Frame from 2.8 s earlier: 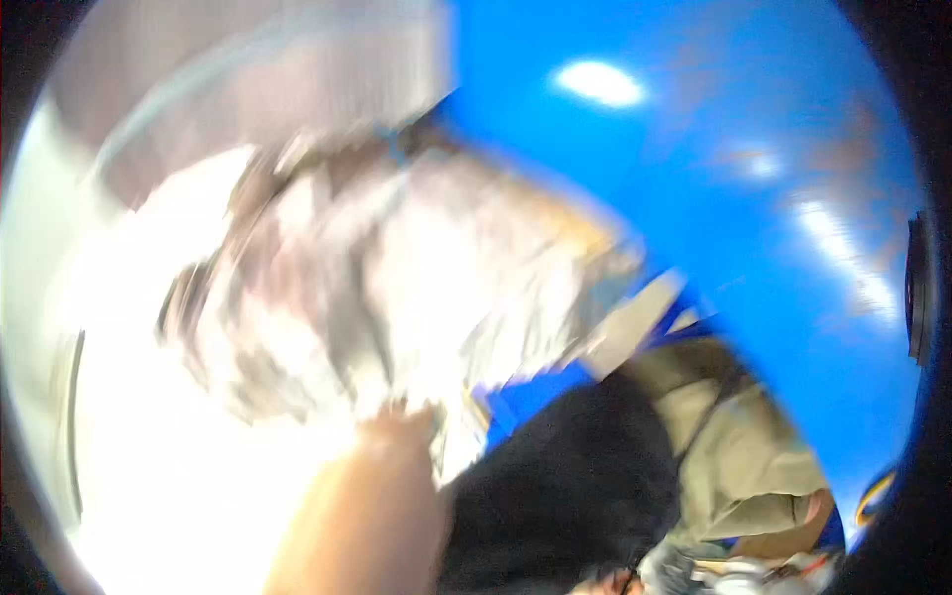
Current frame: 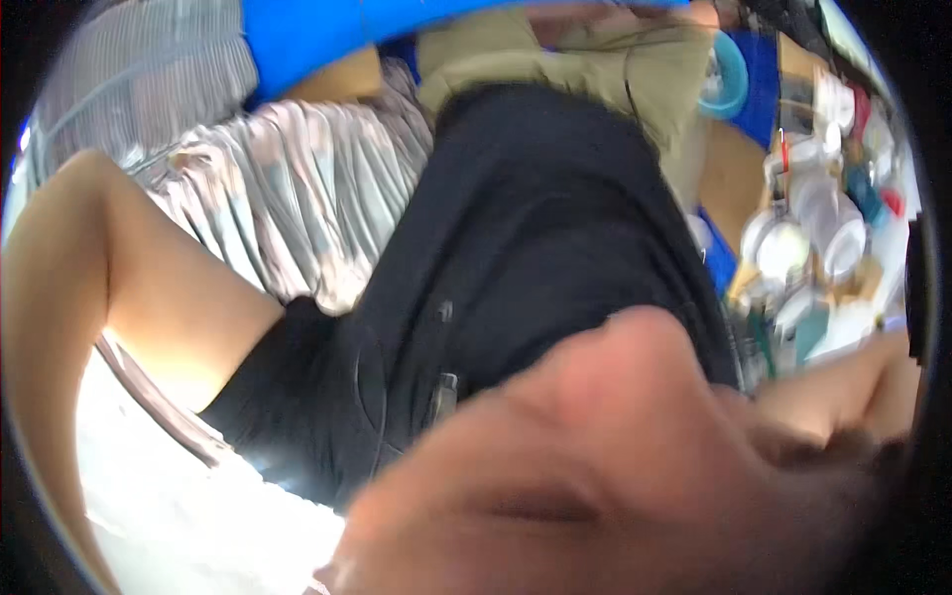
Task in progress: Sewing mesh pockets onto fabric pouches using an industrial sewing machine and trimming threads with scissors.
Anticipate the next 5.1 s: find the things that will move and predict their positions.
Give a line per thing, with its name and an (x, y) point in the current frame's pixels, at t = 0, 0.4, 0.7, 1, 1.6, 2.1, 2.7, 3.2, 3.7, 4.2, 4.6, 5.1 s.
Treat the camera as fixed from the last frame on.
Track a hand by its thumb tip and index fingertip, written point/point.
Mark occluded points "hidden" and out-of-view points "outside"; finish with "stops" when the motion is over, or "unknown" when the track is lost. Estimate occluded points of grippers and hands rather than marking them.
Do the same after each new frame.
scissors with yellow and red handles: outside outside outside outside outside (237, 14) (244, 20) (265, 15) (186, 119) (183, 127) (235, 42) outside
grey fabric tie strip: (141, 62) (141, 62) (141, 62) (141, 62) (141, 62) (155, 61) (137, 78) (162, 71) (69, 110) (58, 128) (55, 128) (77, 120)

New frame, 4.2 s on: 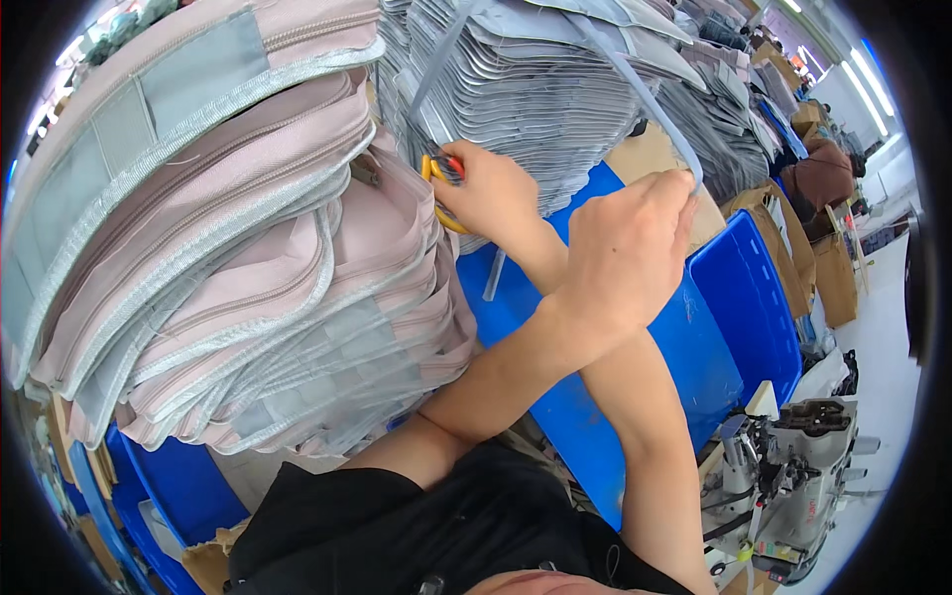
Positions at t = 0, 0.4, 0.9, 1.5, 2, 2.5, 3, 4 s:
scissors with yellow and red handles: (437, 176) (527, 244) (638, 425) (644, 432) (658, 440) stops
grey mesh pocket panel: hidden outside (619, 0) outside (643, 421) (551, 405) (551, 403) (559, 420)
grey fabric tie strip: (643, 92) (640, 77) (634, 132) stops
grey fabric tie strip: (442, 59) (442, 59) hidden hidden hidden outside (710, 127) (556, 150)
left hand: (691, 210)/(683, 198) (670, 185)/(660, 179) outside outside (590, 414)/(596, 409) outside (662, 29)/outside outside
right hand: (433, 182)/(450, 155) (525, 296)/(543, 271) (628, 442)/(651, 427) (649, 441)/(662, 426) (663, 440)/(650, 418) (588, 455)/(613, 429) (578, 456)/(610, 433) (597, 464)/(612, 453)

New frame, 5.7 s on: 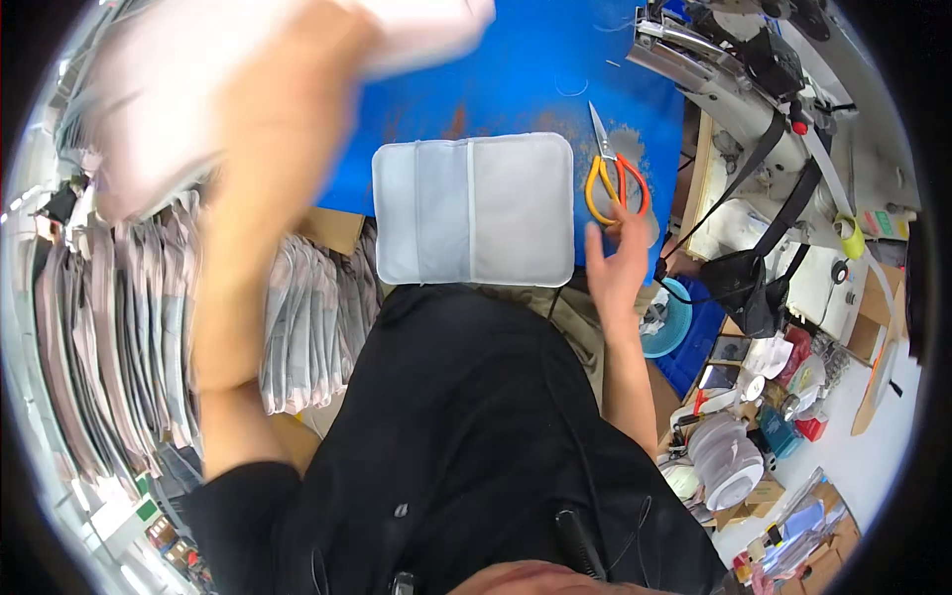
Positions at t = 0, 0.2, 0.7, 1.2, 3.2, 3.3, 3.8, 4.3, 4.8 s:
grey mesh pocket panel: (473, 210) (477, 218) (505, 236) (429, 209) (455, 140) (514, 107) (506, 277) (416, 267) (467, 223)
pink fabric pouch: (223, 74) (403, 116) (423, 128) (394, 61) (456, 185) (456, 185) (456, 185) (456, 185) (469, 135)
left hand: (329, 68)/(367, 31) (450, 150)/(449, 145) (471, 175)/(471, 168) (373, 119)/(362, 62) (366, 53)/(349, 21) (347, 87)/(331, 56) (392, 297)/(416, 272) (338, 233)/(353, 211) (416, 136)/(417, 131)
right hand: (590, 230)/(615, 206) (559, 271)/(584, 258) (648, 287)/(667, 262) (355, 117)/(359, 94) (537, 150)/(541, 136) (581, 179)/(590, 149) (636, 342)/(750, 205) (505, 272)/(508, 249) (508, 173)/(514, 167)

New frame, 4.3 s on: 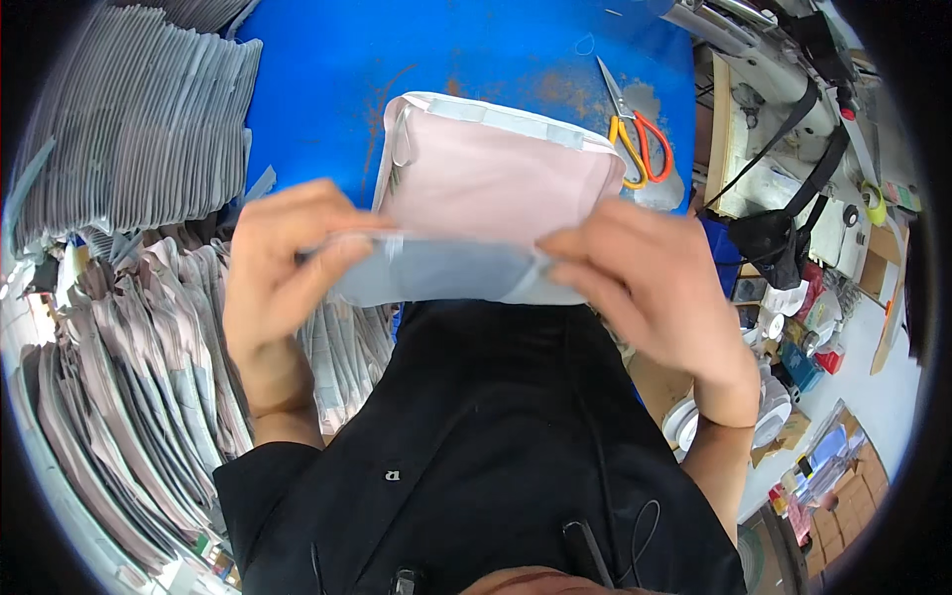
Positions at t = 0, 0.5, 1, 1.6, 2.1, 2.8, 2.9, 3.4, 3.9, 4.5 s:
grey mesh pocket panel: (454, 271) (484, 201) (494, 191) (557, 204) (565, 210) (533, 182) (530, 178) (529, 172) stops
pink fabric pouch: (498, 176) (477, 108) (499, 122) (581, 117) (536, 134) (511, 94) (526, 93) (556, 102) (560, 102) (566, 107)
left hand: (366, 255)/(377, 223) (417, 115)/(417, 109) (410, 126)/(414, 112) (483, 105)/(481, 86) (486, 166)/(511, 146) (447, 127)/(457, 103) (446, 107)/(455, 86) (454, 83)/(444, 71) (447, 84)/(447, 70) (453, 77)/(445, 67)
right hand: (566, 276)/(566, 250) (525, 146)/(530, 138) (594, 167)/(596, 154) (661, 183)/(682, 188) (668, 191)/(688, 196) (649, 169)/(672, 179) (648, 167)/(671, 179) stops

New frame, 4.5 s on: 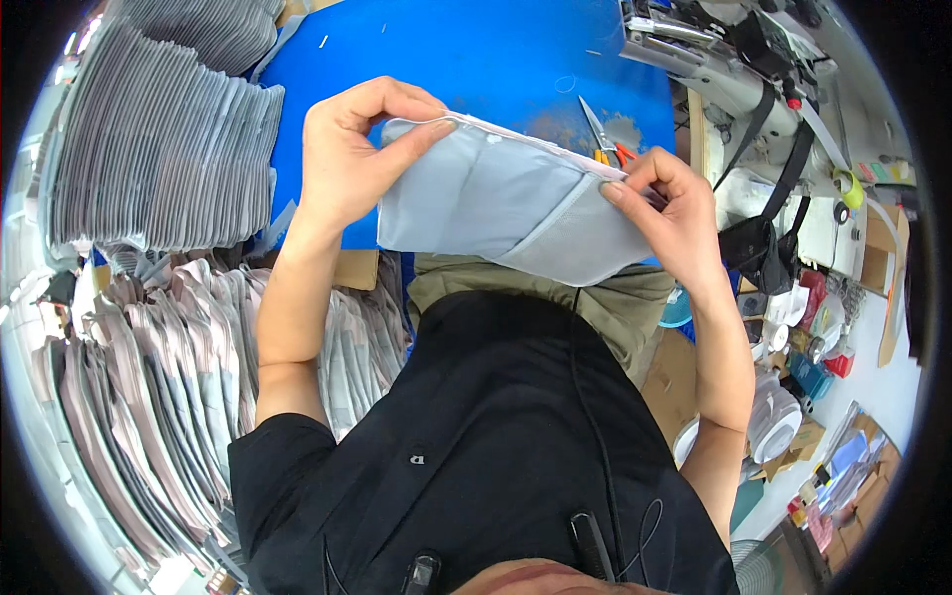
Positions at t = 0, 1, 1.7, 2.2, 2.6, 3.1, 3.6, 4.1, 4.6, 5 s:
grey mesh pocket panel: (509, 199) (498, 199) (496, 212) (505, 226) (505, 227) (503, 228) (511, 233) (497, 228) (496, 207) (493, 205)
pink fabric pouch: (535, 144) (521, 127) (524, 158) (484, 167) (486, 166) (485, 173) (486, 178) (466, 164) (519, 147) (515, 143)
left hand: (441, 129)/(434, 121) (355, 108)/(348, 100) (428, 137)/(418, 125) (442, 210)/(452, 191) (443, 208)/(452, 191) (441, 216)/(450, 200) (433, 232)/(447, 220) (439, 203)/(407, 202) (442, 144)/(445, 124) (440, 140)/(447, 121)
right hand: (608, 189)/(631, 194) (605, 185)/(609, 163) (583, 210)/(596, 195) (582, 200)/(594, 187) (585, 202)/(597, 190) (585, 206)/(596, 194) (578, 200)/(590, 190) (578, 203)/(594, 197) (567, 187)/(591, 184) (563, 183)/(591, 183)

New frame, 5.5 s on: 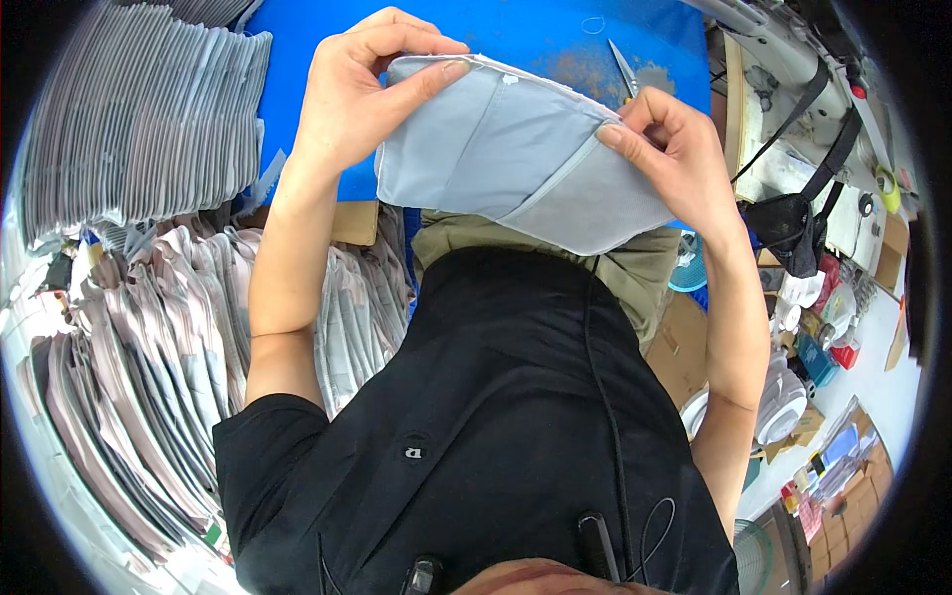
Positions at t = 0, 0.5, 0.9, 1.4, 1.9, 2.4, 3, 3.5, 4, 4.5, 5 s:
grey mesh pocket panel: (515, 153) (513, 155) (514, 150) (530, 138) (570, 97) (553, 52) (551, 30) (584, 27) outside (619, 3) outside
pink fabric pouch: (543, 82) (532, 77) (532, 73) (569, 64) hidden hidden hidden hidden (632, 82) (689, 80) (651, 110)
left hand: (451, 74)/(459, 55) (454, 75)/(455, 60) (458, 60)/(451, 49) (489, 17)/(487, 9) outside outside outside outside (620, 17)/outside (614, 109)/(683, 104) (620, 105)/(685, 90)
right hand: (601, 132)/(630, 140) (606, 137)/(635, 147) (606, 135)/(613, 115) (628, 144)/(632, 141) (646, 106)/(647, 116) (670, 39)/(647, 17) (678, 6)/outside outside (639, 49)/(670, 22) (670, 108)/(663, 74) (673, 84)/(684, 65)

